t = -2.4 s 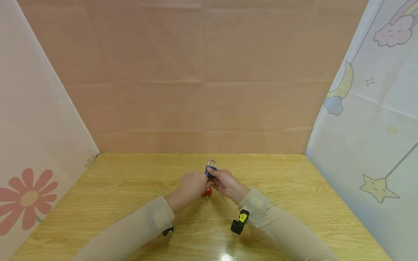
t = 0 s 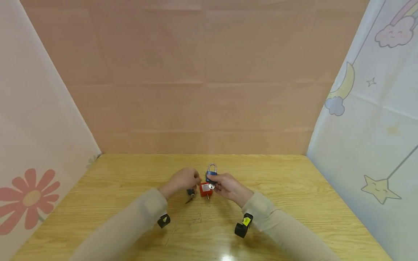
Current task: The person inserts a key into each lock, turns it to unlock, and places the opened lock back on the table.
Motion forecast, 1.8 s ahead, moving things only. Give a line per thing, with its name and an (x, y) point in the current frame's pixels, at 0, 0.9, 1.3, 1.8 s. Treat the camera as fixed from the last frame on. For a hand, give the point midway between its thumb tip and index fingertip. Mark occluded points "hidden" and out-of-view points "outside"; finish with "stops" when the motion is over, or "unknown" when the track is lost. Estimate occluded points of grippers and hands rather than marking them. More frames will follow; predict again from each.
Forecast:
silver key with round head: (212, 186) (206, 189) (204, 190) (205, 187)
left hand: (203, 186) (208, 175) (208, 173) (216, 165)
right hand: (210, 178) (203, 182) (201, 182) (204, 178)

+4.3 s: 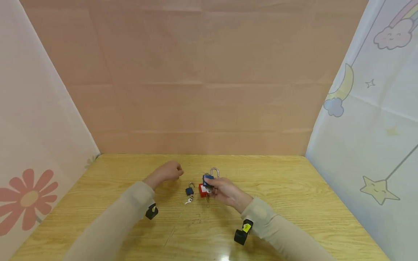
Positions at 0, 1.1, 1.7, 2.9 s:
large blue padlock: (208, 179) (222, 179) (222, 182) (222, 182)
silver key with round head: (210, 190) (225, 187) (225, 188) hidden
left hand: (184, 175) (180, 184) stops
right hand: (207, 181) (224, 180) (224, 184) (225, 187)

